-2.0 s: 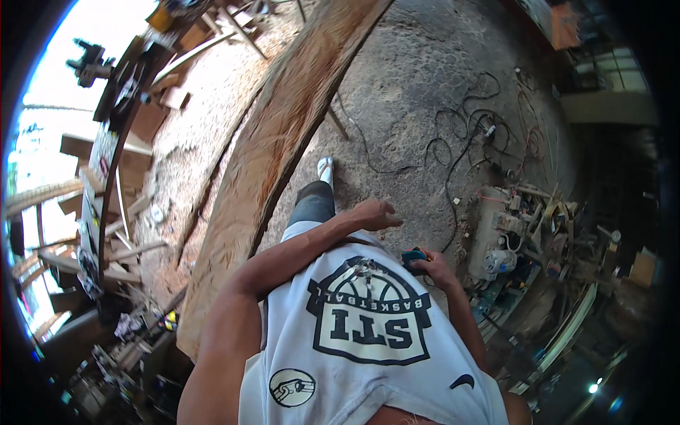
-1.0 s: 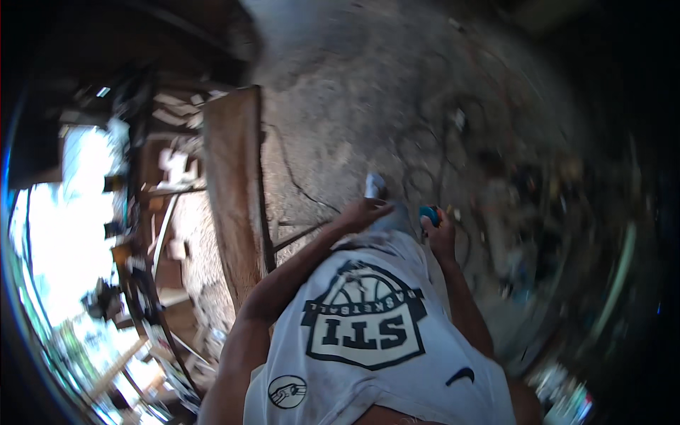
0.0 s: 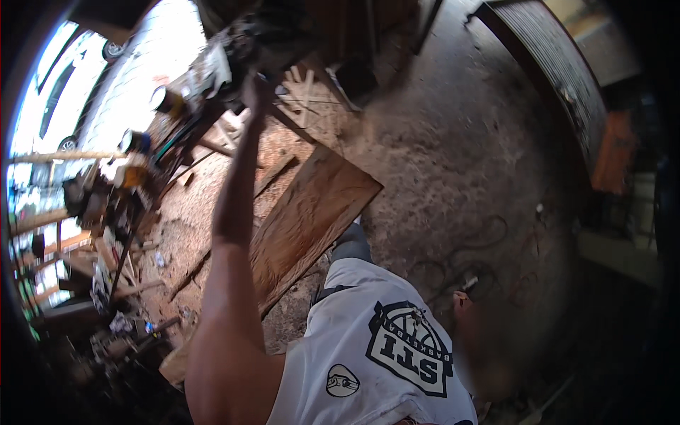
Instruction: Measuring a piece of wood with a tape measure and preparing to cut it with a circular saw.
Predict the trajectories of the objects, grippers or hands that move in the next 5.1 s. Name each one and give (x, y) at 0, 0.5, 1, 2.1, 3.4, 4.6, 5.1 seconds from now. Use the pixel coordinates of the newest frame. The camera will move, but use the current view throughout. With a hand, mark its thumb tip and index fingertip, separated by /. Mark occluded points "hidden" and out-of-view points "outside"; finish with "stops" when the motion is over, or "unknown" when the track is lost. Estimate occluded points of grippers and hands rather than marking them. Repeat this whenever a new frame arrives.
left hand: (276, 78)/(262, 72) (274, 62)/(263, 44) (357, 154)/(351, 139) (315, 93)/(316, 93) (482, 167)/(467, 166) (555, 213)/(550, 208) (555, 216)/(554, 208)
right hand: (455, 295)/(454, 296) (420, 341)/(422, 340) (466, 258)/(467, 256) (456, 195)/(454, 188) (479, 269)/(475, 272) (453, 226)/(450, 228) (487, 269)/(484, 270)

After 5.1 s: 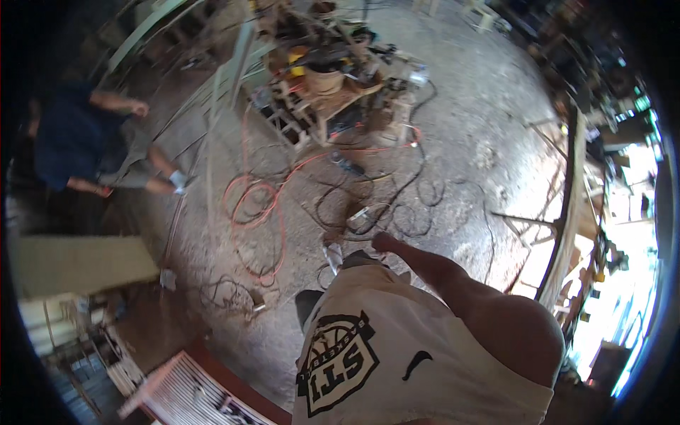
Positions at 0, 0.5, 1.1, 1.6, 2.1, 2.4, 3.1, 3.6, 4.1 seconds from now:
left hand: (307, 340)/(311, 347) (263, 285)/(266, 291) (241, 258)/(241, 267) (295, 228)/(289, 236) (403, 210)/(395, 216) (416, 209)/(406, 210) (479, 154)/(472, 160) (484, 160)/(481, 168) (477, 134)/(478, 142)
right hand: (377, 249)/(379, 247) (380, 229)/(380, 231) (355, 304)/(354, 307) (395, 293)/(389, 295) (415, 323)/(410, 324) (431, 304)/(426, 307) (507, 243)/(503, 245) (533, 203)/(530, 205) (526, 120)/(524, 123)

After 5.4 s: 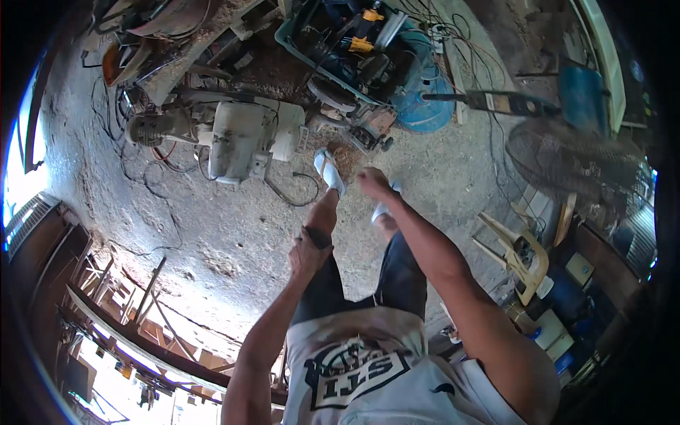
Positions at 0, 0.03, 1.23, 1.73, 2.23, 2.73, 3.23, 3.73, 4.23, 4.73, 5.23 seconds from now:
gray corded circular saw: (333, 104) (333, 104) (333, 115) (351, 153) (406, 155) (433, 167) (414, 166) (437, 208) (454, 199) (444, 189) (451, 178)
left hand: (331, 251)/(300, 228) (332, 250)/(300, 228) (339, 249)/(310, 236) (338, 249)/(309, 238) (337, 237)/(317, 226) (357, 123)/(371, 136) (363, 117)/(363, 122) (436, 169)/(439, 172) (447, 289)/(445, 282) (399, 101)/(390, 103) (396, 80)/(390, 85)
right hand: (362, 180)/(367, 181) (351, 172)/(356, 171) (333, 140)/(336, 134) (360, 194)/(364, 181) (419, 190)/(415, 179) (455, 197)/(450, 190) (430, 190)/(427, 187) (450, 221)/(446, 224) (451, 195)/(444, 200) (433, 202)/(433, 201) (447, 200)/(449, 198)

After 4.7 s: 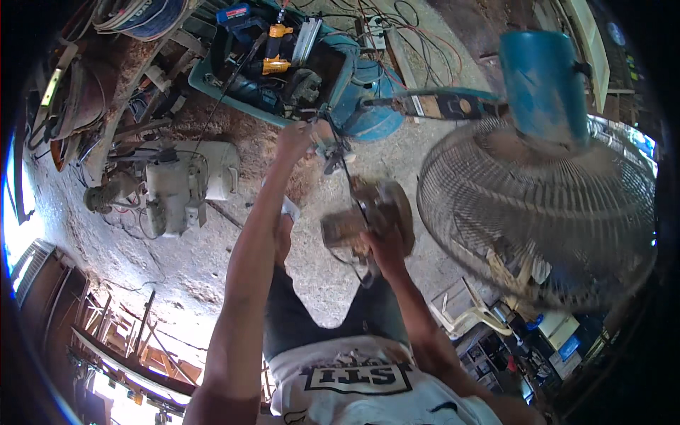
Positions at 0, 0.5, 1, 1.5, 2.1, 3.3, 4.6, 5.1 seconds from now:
gray corded circular saw: (370, 221) (378, 214) (359, 201) (414, 227) (366, 223) (384, 241) (406, 294) (395, 328)
orange trim router: (331, 147) (331, 147) (331, 147) (331, 147) (327, 147) (309, 183) stops
left hand: (315, 125)/(310, 127) (330, 91)/(326, 97) (361, 105)/(355, 107) (329, 111)/(323, 111) (335, 184)/(333, 185) (340, 150)/(348, 156) outside outside
right hand: (364, 233)/(367, 231) (379, 231)/(383, 227) (363, 209)/(369, 218) (420, 235)/(421, 234) (369, 234)/(372, 235) (391, 257)/(394, 261) (391, 348)/(399, 296) (394, 333)/(398, 323)

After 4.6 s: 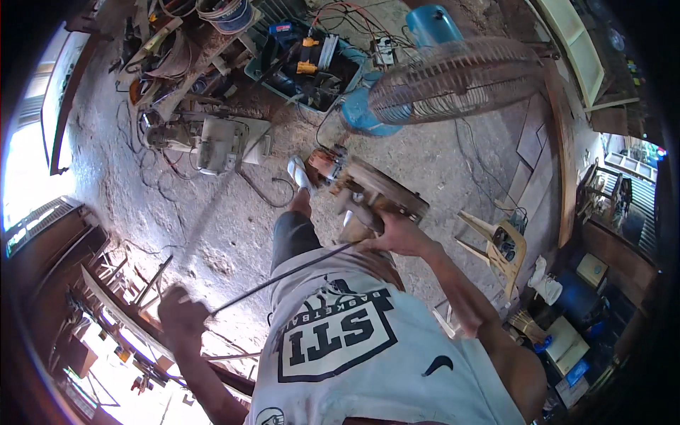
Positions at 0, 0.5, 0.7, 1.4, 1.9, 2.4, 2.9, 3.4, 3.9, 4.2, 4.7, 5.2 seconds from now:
gray corded circular saw: (377, 197) (367, 227) (381, 231) (247, 335) (171, 344) (155, 343) (134, 340) (134, 343) (153, 343) stops
left hand: (179, 320)/(190, 317) outside (228, 403)/(232, 397) (297, 374)/(301, 373) (308, 357)/(312, 353) (260, 340)/(265, 338) (193, 362)/(196, 358) (158, 357)/(162, 350) (163, 361)/(164, 353) (165, 354)/(169, 348) stops
right hand: (363, 242)/(375, 207) (365, 226)/(372, 225) (380, 223)/(387, 223) (249, 338)/(254, 335) (179, 352)/(179, 340) (159, 349)/(160, 340) (132, 344)/(138, 335) (141, 356)/(142, 345) (161, 361)/(161, 354) (165, 355)/(165, 350) (140, 340)/(144, 336) (143, 328)/(145, 323)

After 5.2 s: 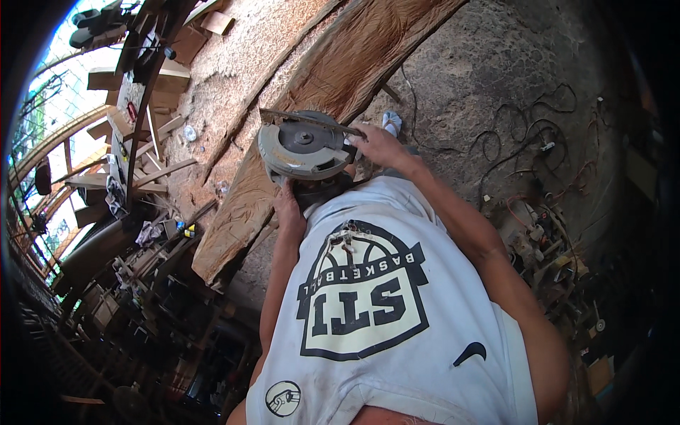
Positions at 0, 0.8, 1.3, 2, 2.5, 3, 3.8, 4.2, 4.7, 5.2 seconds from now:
gray corded circular saw: (306, 149) (307, 148) (304, 146) (294, 145) (286, 160) (250, 185) (262, 168) (263, 170) (262, 166) (282, 150)
left hand: (289, 181)/(295, 179) (292, 175)/(304, 175) (285, 173)/(297, 175) (281, 175)/(280, 170) (263, 176)/(265, 174) (239, 196)/(250, 186) (249, 190)/(260, 180) (215, 174)/(226, 159) (231, 159)/(234, 152) (257, 150)/(231, 145)
right hand: (353, 137)/(357, 131) (342, 139)/(352, 129) (334, 149)/(343, 122) (324, 140)/(326, 133) (251, 139)/(274, 134) (218, 178)/(219, 154) (225, 166)/(236, 142) (231, 160)/(241, 137) (209, 128)/(234, 122) (333, 164)/(341, 156)

